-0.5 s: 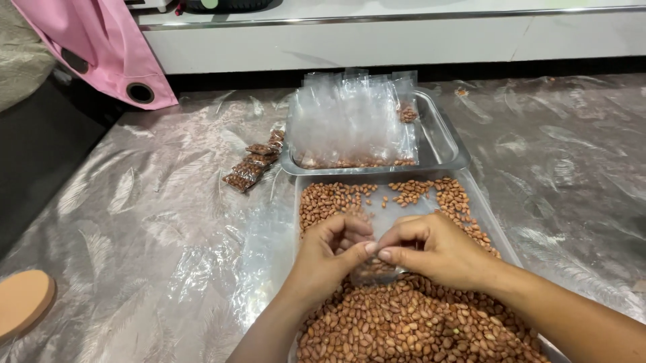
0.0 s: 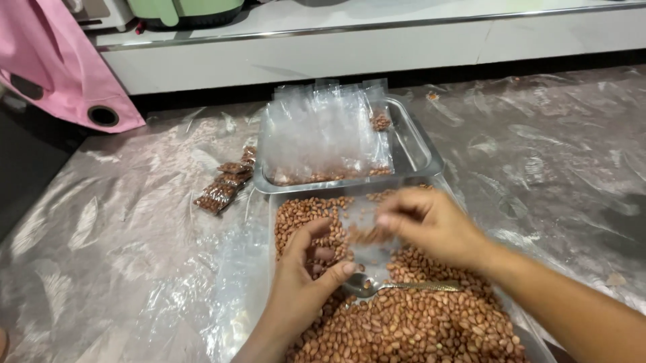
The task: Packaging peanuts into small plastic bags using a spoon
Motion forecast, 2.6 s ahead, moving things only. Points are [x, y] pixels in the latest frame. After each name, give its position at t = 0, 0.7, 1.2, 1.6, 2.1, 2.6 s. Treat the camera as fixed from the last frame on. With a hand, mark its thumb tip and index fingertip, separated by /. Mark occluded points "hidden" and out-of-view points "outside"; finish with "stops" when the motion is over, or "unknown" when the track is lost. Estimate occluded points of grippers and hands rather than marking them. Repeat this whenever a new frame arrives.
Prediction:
small clear plastic bag of peanuts: [368, 228] [379, 113] [374, 116] [374, 115] [377, 124] [377, 124]
left hand: [350, 268]/[333, 223] [352, 256]/[343, 254] [348, 252]/[341, 257] [336, 265]/[335, 254] [240, 275]/[222, 269] [231, 276]/[213, 256]
right hand: [387, 223]/[381, 223] [388, 112]/[391, 110] [378, 122]/[376, 117] [384, 116]/[382, 108] [402, 248]/[396, 246] [427, 303]/[429, 297]

